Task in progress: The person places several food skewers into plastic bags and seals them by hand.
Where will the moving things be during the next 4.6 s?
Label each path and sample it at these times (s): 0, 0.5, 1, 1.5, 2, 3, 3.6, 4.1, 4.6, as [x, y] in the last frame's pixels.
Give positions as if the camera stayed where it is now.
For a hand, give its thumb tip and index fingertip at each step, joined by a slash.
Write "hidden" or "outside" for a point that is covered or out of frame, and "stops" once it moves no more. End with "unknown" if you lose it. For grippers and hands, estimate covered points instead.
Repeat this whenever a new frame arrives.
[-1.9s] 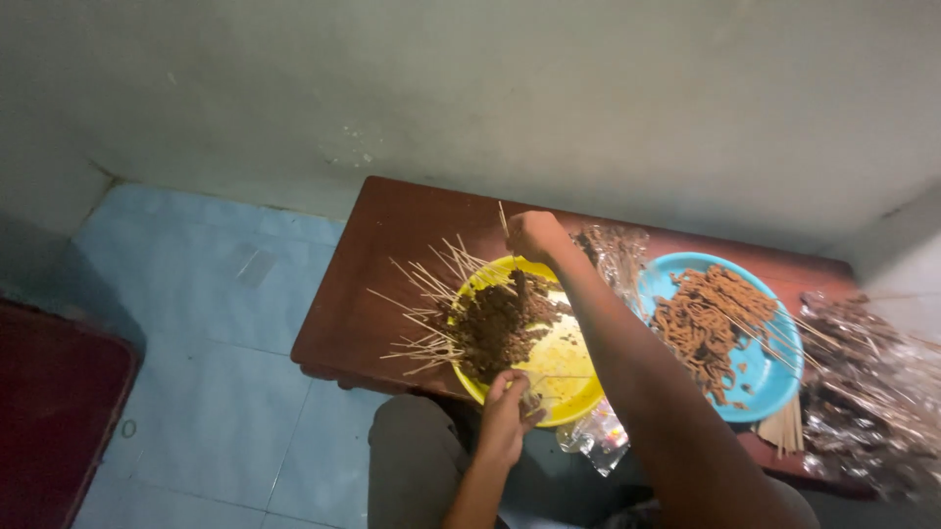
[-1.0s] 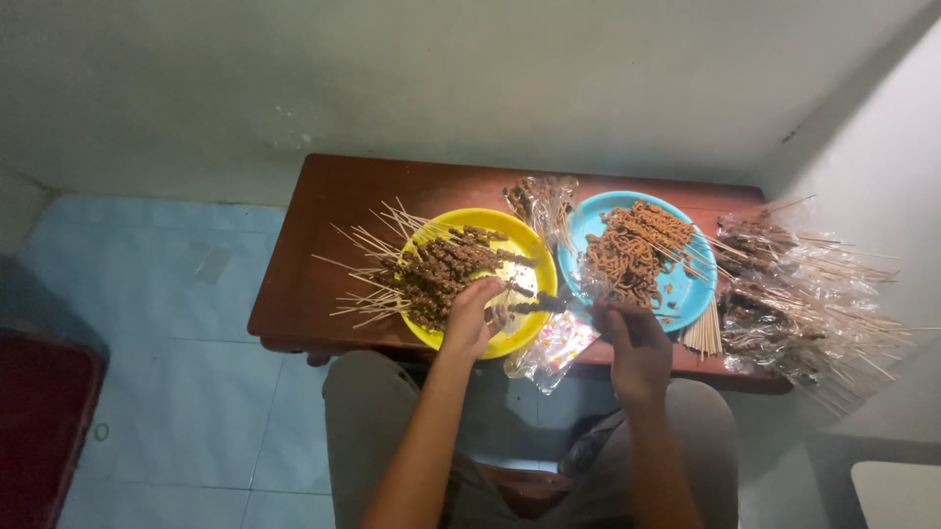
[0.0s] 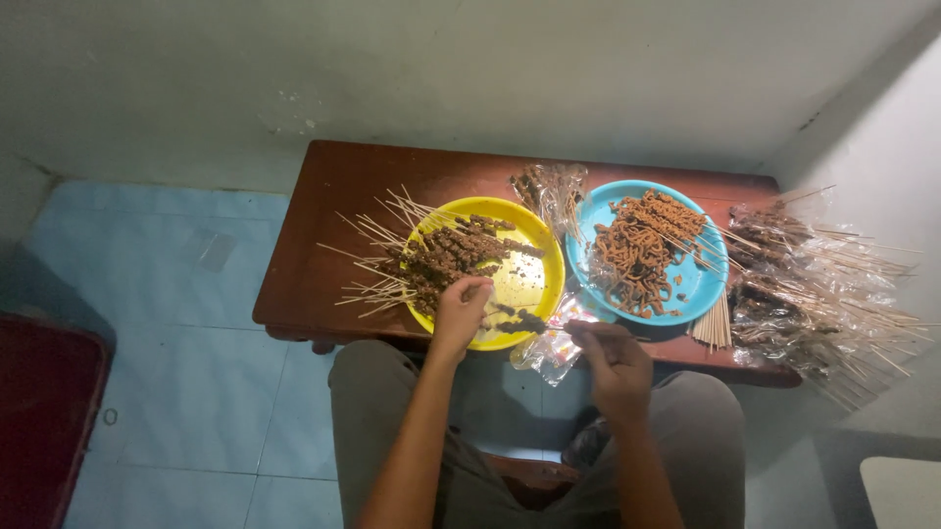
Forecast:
clear plastic bag: [490, 314] [505, 319] [518, 336] [517, 335] [519, 335] [505, 334] [483, 332] [483, 326] [480, 320]
pair of dark food skewers: [535, 325] [583, 304] [572, 319] [564, 323] [559, 320] [507, 336] [482, 333] [482, 328] hidden
dark food skewer: hidden hidden hidden hidden hidden hidden [442, 242] [459, 236] [554, 264]
left hand: [488, 289]/[492, 283] [513, 306]/[518, 297] [519, 308]/[517, 306] [509, 305]/[509, 303] [520, 309]/[516, 308] [498, 306]/[498, 309] [475, 304]/[475, 308] [475, 300]/[475, 306] [486, 291]/[486, 293]
right hand: [577, 332]/[576, 332] [670, 319]/[670, 313] [648, 320]/[645, 317] [629, 322]/[630, 327] [623, 319]/[623, 321] [487, 225]/[487, 218] [417, 215]/[438, 217] [437, 199]/[436, 208] [651, 256]/[643, 261]

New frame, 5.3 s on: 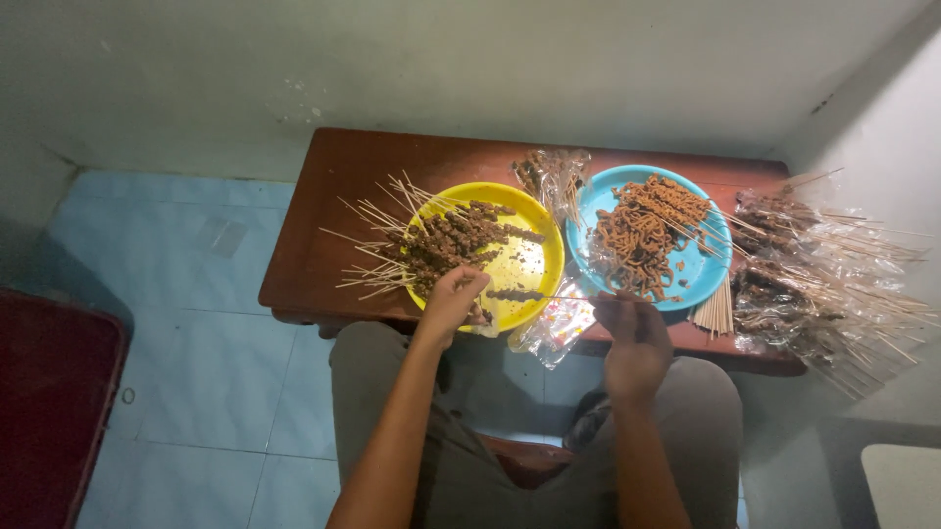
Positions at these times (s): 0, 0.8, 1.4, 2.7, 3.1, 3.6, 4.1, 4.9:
clear plastic bag: [482, 312] [475, 300] [499, 280] [786, 202] [761, 204] [758, 212] hidden hidden
dark food skewer: [529, 295] [482, 307] hidden hidden hidden hidden hidden hidden
clear plastic bag: hidden hidden hidden hidden hidden [567, 322] [508, 333] [500, 300]
left hand: [487, 277]/[485, 279] [476, 268]/[478, 266] [475, 264]/[479, 257] [565, 358]/[569, 338] [568, 358]/[566, 336] [567, 342]/[566, 343] [473, 323]/[456, 308] [431, 288]/[432, 309]
right hand: [628, 302]/[620, 298] [511, 299]/[505, 293] [543, 272]/[543, 268] [834, 208]/[826, 208] [799, 229]/[791, 248] [567, 362]/[568, 319] [557, 323]/[553, 322] [594, 293]/[586, 317]

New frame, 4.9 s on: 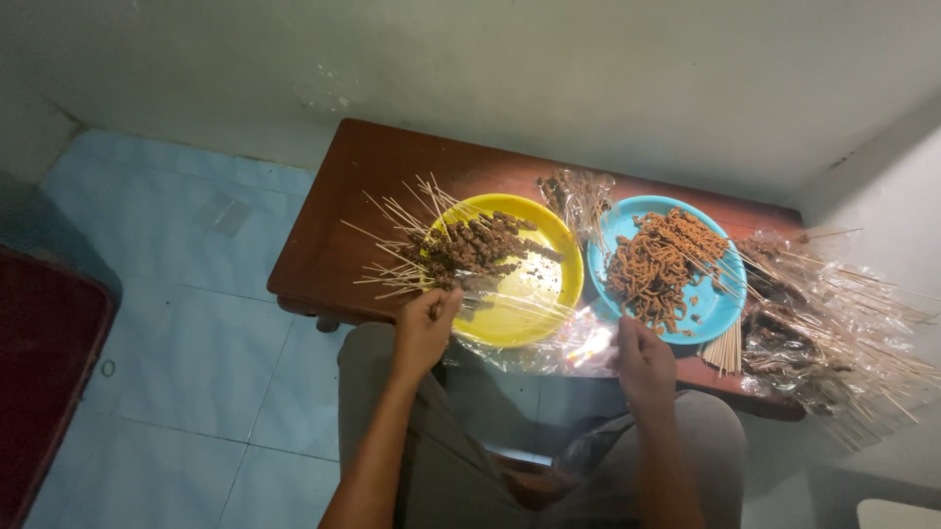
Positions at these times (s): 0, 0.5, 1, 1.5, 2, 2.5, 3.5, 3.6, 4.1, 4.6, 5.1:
clear plastic bag: [526, 313] [488, 347] [519, 313] [515, 265] [509, 292] [497, 283] [491, 298] [495, 298] [504, 295] [522, 292] [529, 294]
pair of dark food skewers: hidden hidden hidden hidden hidden hidden [473, 233] [478, 229] [537, 204] [589, 261] [582, 307]
left hand: [458, 293]/[456, 314] [556, 356]/[548, 335] [496, 289]/[498, 294] [503, 255]/[509, 257] [498, 279]/[495, 265] [481, 303]/[473, 280] [475, 291]/[476, 299] [480, 301]/[473, 298] [485, 296]/[480, 285] [506, 278]/[500, 268] [519, 305]/[503, 253]
right hand: [622, 317]/[609, 339] [565, 311]/[559, 334] [538, 297]/[547, 322] [523, 284]/[534, 272] [523, 285]/[523, 274] [518, 288]/[517, 272] [461, 196]/[462, 202] [467, 188]/[466, 195] [543, 183]/[539, 166] [698, 259]/[703, 260] [663, 302]/[667, 300]

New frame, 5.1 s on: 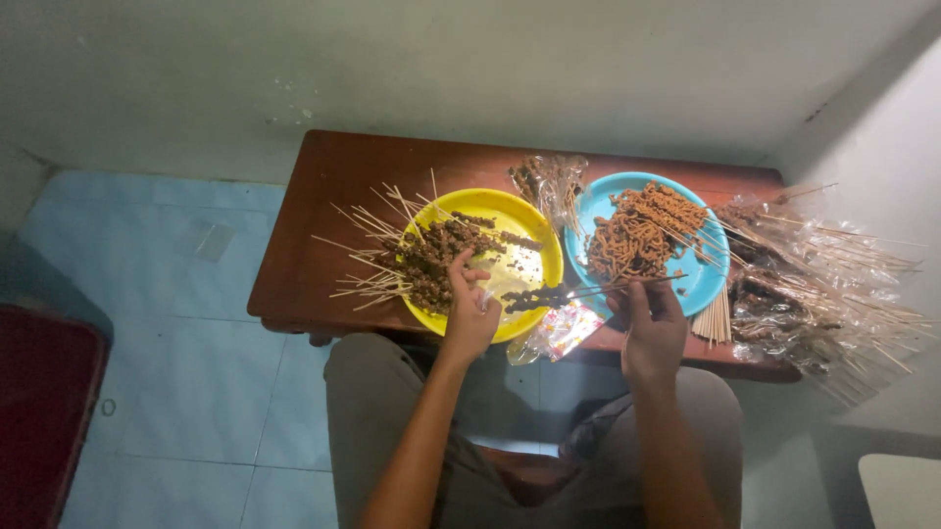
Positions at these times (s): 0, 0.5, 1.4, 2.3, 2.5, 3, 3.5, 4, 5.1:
clear plastic bag: [500, 291] [489, 292] [493, 315] [497, 334] [502, 333] [506, 327] [501, 324] [498, 297] [526, 332]
pair of dark food skewers: [556, 297] [538, 294] [492, 323] hidden hidden hidden hidden hidden hidden
pair of dark food skewers: hidden hidden hidden [449, 233] [447, 226] [434, 232] [469, 226] [584, 272] [553, 324]
left hand: [491, 302]/[469, 252] [494, 307]/[490, 299] [484, 297]/[482, 293] [497, 304]/[500, 308] [499, 305]/[501, 313] [498, 309]/[498, 309] [493, 306]/[496, 304] [493, 271]/[496, 271] [525, 301]/[533, 297]
right hand: [635, 283]/[639, 280] [604, 305]/[608, 308] [509, 329]/[504, 312] [426, 196]/[434, 202] [426, 186]/[429, 192] [430, 210]/[407, 222] [479, 217]/[471, 221] [662, 274]/[665, 270] [586, 331]/[585, 328]

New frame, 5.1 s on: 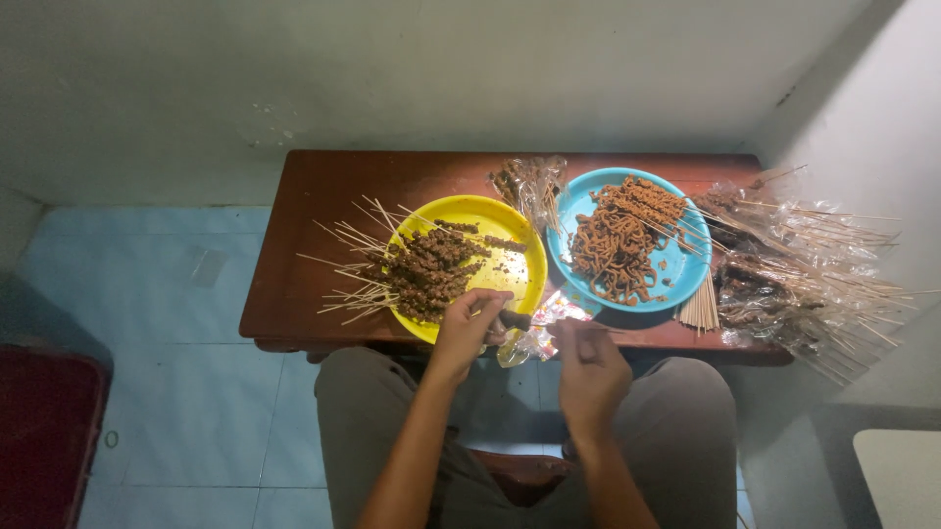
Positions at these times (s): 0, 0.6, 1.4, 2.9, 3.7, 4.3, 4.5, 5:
clear plastic bag: [506, 332] [492, 317] [485, 307] [517, 295] [526, 308] [544, 316] [577, 294] [755, 151]
pair of dark food skewers: [531, 322] [486, 320] [482, 305] hidden hidden hidden hidden hidden
dark food skewer: hidden hidden hidden [446, 199] [533, 300] hidden hidden hidden
left hand: [502, 302]/[511, 297] [475, 295]/[477, 291] [474, 294]/[478, 302] [505, 272]/[511, 271] [520, 276]/[525, 280] [560, 295]/[562, 296] [541, 283]/[536, 275] [530, 370]/[526, 352]
right hand: [561, 326]/[561, 324] [503, 321]/[507, 304] [497, 270]/[496, 274] [475, 155]/[478, 159] [548, 289]/[551, 289] [548, 321]/[553, 306] [615, 292]/[616, 279] [807, 156]/[801, 165]

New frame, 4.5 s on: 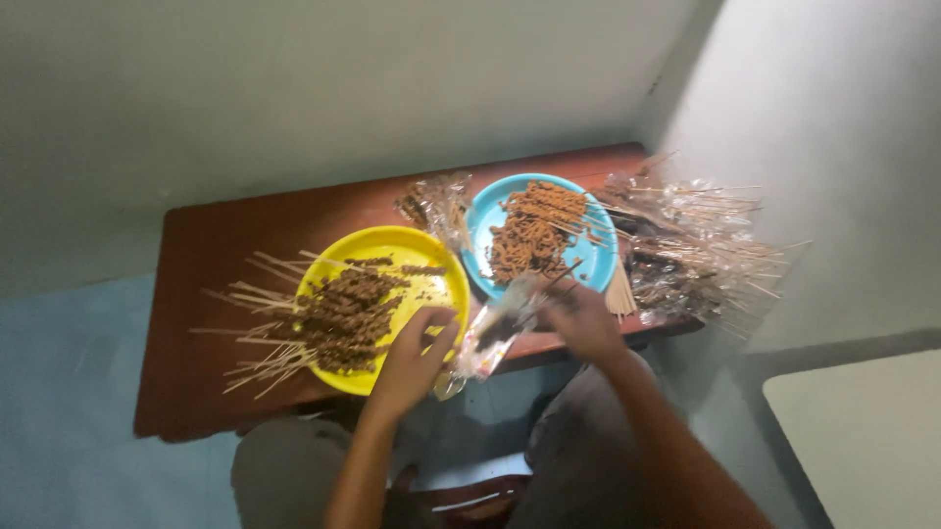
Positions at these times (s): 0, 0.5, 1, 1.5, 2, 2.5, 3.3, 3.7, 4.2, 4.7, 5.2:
clear plastic bag: [503, 320] [637, 150] [627, 190] [618, 198] stops
clear plastic bag: hidden hidden hidden [488, 345] [475, 360] [416, 362] [425, 389] [425, 380] [421, 352] [412, 340] [387, 356]
left hand: [458, 325]/[455, 315] [475, 402]/[468, 383] [454, 399]/[457, 396] [469, 381]/[465, 375] [452, 386]/[452, 393] [432, 384]/[419, 383] [400, 396]/[396, 398] [409, 366]/[401, 371] [396, 327]/[389, 344] [382, 328]/[377, 323] [385, 360]/[370, 345]
right hand: [537, 312]/[535, 298] [682, 148]/[679, 157] [677, 184]/[683, 191] [485, 397]/[477, 353] [483, 389]/[476, 348] [479, 372]/[472, 373] [437, 414]/[450, 399] [432, 390]/[437, 355] [428, 359]/[419, 324] [422, 365]/[419, 327] [391, 379]/[376, 347]

